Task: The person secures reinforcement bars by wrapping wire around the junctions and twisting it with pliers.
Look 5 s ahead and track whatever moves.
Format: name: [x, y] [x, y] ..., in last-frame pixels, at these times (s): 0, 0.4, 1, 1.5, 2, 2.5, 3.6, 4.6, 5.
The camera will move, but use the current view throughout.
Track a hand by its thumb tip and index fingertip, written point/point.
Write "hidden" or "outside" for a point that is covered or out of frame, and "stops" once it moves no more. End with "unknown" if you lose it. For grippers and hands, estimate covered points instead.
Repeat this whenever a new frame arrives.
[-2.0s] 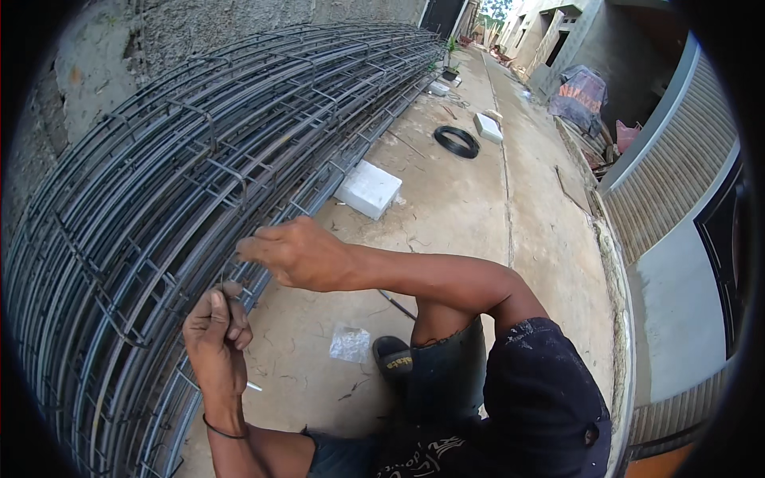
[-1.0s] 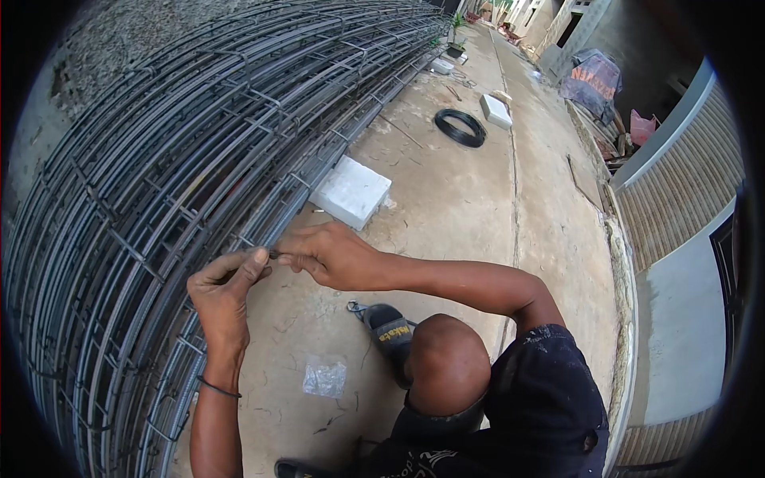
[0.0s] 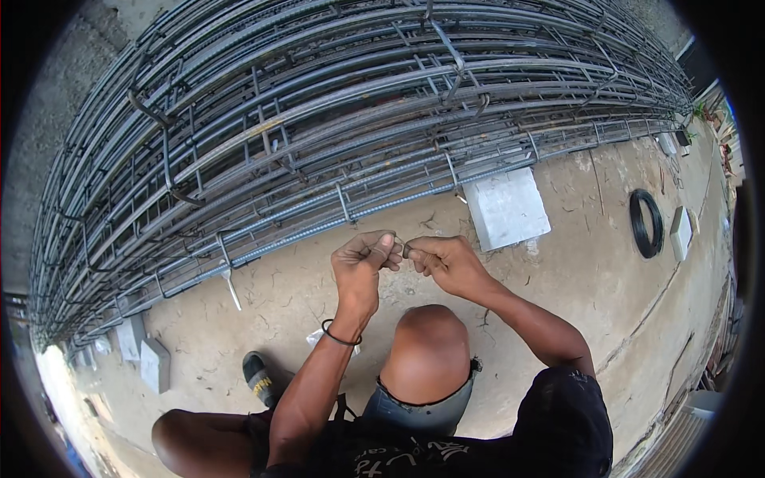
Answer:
short piece of tie wire: [403, 249] [430, 281] [399, 273] [379, 251] [355, 214] [356, 220] [361, 223] [353, 224] [354, 221]
left hand: [389, 237]/[393, 235] [427, 262]/[434, 261] [392, 253]/[401, 266] [364, 234]/[370, 234] [341, 202]/[334, 198] [346, 215]/[342, 209] [345, 231]/[342, 226] [351, 224]/[354, 221] [350, 218]/[353, 221]
right hand: [415, 257]/[412, 261] [432, 296]/[434, 307] [410, 297]/[405, 287] [389, 256]/[387, 259] [365, 217]/[366, 210] [369, 217]/[364, 218] [400, 217]/[396, 216] [359, 223]/[364, 226] [354, 240]/[357, 232]

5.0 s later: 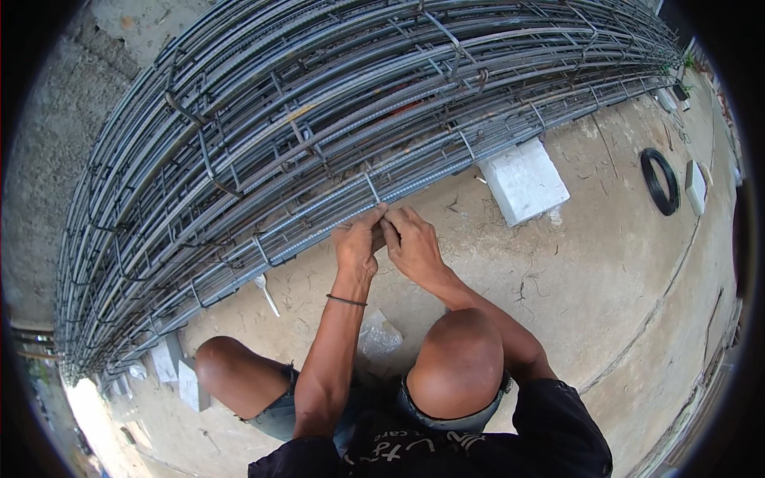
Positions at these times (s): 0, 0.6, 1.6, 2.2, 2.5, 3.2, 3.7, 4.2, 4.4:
short piece of tie wire: [382, 209] [389, 206] [381, 203] [386, 208] [397, 205] [399, 206] [400, 204] [397, 203] [394, 200]
metal pincer pliers: [451, 301] [451, 301] [463, 291] [471, 264] [475, 267] [402, 252] [403, 252] [413, 248] [398, 230]
left hand: [379, 207]/[382, 210] [384, 211]/[386, 207] [380, 206]/[383, 203] [384, 211]/[382, 207] [397, 211]/[394, 206] [397, 211]/[393, 206] [400, 212]/[397, 208] [400, 210]/[399, 206] [403, 213]/[415, 208]
right hand: [385, 226]/[387, 220] [450, 305]/[464, 296] [469, 281]/[469, 266] [487, 290]/[491, 267] [489, 284]/[487, 279] [445, 269]/[419, 246] [443, 269]/[422, 255] [446, 248]/[439, 242] [462, 232]/[449, 214]

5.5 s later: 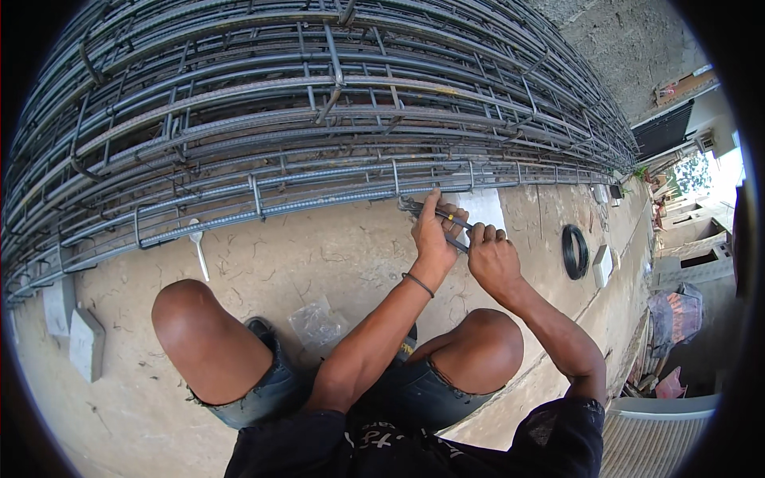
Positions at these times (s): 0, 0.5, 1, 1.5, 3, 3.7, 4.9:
metal pincer pliers: [443, 223] [443, 237] [445, 220] [439, 230] [446, 286] [514, 304] [454, 283]
left hand: [434, 192]/[441, 202] [433, 202]/[437, 216] [439, 190]/[442, 206] [431, 195]/[438, 209] [403, 196]/[384, 180] [410, 197]/[399, 190] [304, 156]/[321, 143]
right hand: [473, 242]/[481, 239] [448, 271]/[444, 272] [473, 248]/[477, 227] [460, 258]/[462, 257] [459, 310]/[455, 310] [522, 319]/[516, 322] [486, 282]/[488, 272]

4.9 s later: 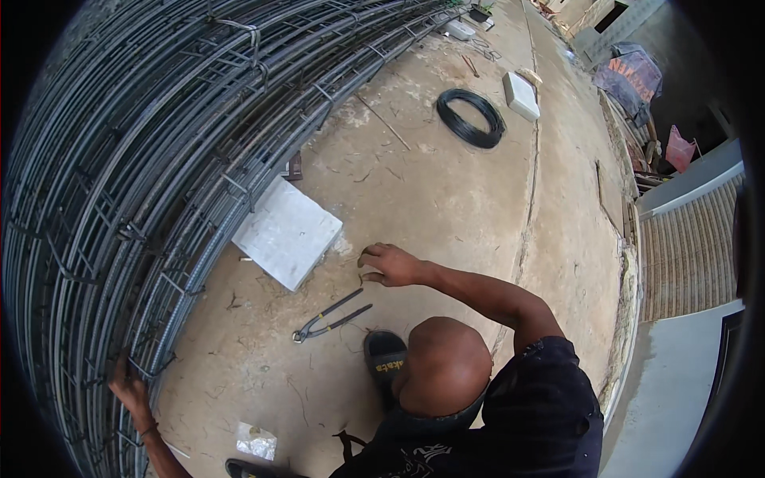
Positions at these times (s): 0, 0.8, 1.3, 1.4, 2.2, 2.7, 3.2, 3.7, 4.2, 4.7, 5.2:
coil of dark wire: [470, 118] [466, 120] [466, 117] [474, 116] [468, 128] [431, 184] stops
long strand of tie wire: hidden hidden hidden hidden hidden hidden hidden [454, 236] [437, 240] [459, 280] [663, 366]
left hand: [126, 369]/[123, 349] [121, 402]/[111, 387] [114, 393]/[112, 380] [114, 388]/[113, 376] [118, 393]/[114, 390] [111, 385]/[107, 367] [113, 384]/[109, 367] [183, 366]/[179, 353] [375, 253]/[368, 247] [422, 233]/[412, 211] [431, 233]/[420, 214]
right hand: [371, 275]/[365, 262] [457, 137]/[468, 131] [463, 134]/[463, 130] [448, 135]/[446, 129] [453, 142]/[461, 140] [410, 226]/[414, 212] [457, 236]/[458, 230] [458, 236]/[455, 232] [450, 253]/[442, 250] [495, 309]/[486, 306] [649, 389]/[647, 388]

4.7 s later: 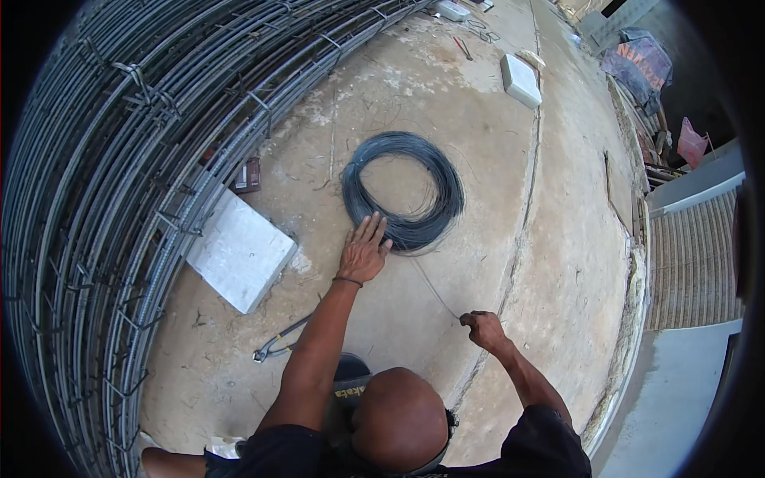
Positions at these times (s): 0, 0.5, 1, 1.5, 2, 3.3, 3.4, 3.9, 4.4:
long strand of tie wire: [435, 290] [662, 385] [247, 367] [117, 408] hidden hidden hidden hidden hidden
right hand: [475, 324]/[465, 320] [645, 409]/[643, 407] [350, 359]/[311, 340] [268, 454]/[236, 452] outside unknown

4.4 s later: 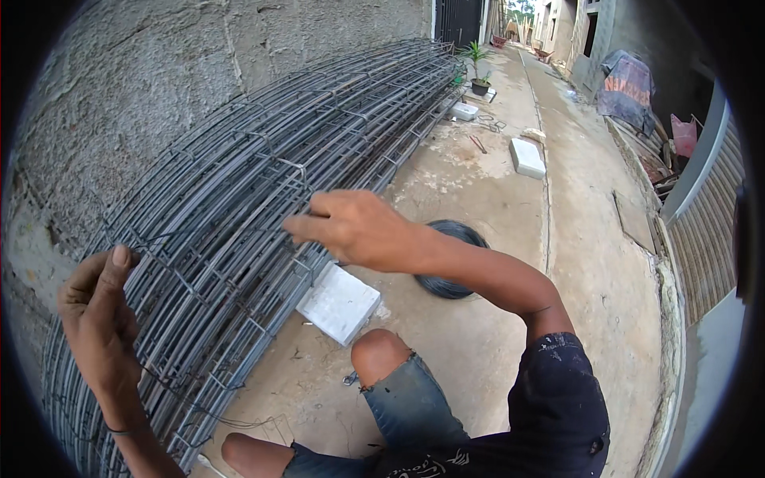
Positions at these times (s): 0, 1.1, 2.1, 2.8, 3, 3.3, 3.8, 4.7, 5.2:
long strand of tie wire: [197, 231] [281, 322] [278, 396] [337, 382] [319, 399] [316, 408] [152, 422] outside [327, 446]
left hand: [121, 249]/[133, 263] [254, 418]/[258, 411] [245, 444]/[248, 452] [315, 395]/[316, 390] [306, 404]/[306, 400] [302, 424]/[303, 419] [71, 296]/[94, 321] outside [321, 446]/[319, 432]
right hand: [321, 251]/[300, 236] [315, 278]/[309, 271] [328, 354]/[320, 348] [351, 364]/[337, 362] [359, 399]/[353, 403] [352, 398]/[348, 401] [239, 357]/[187, 245] [334, 380]/[316, 380] [328, 408]/[317, 405]

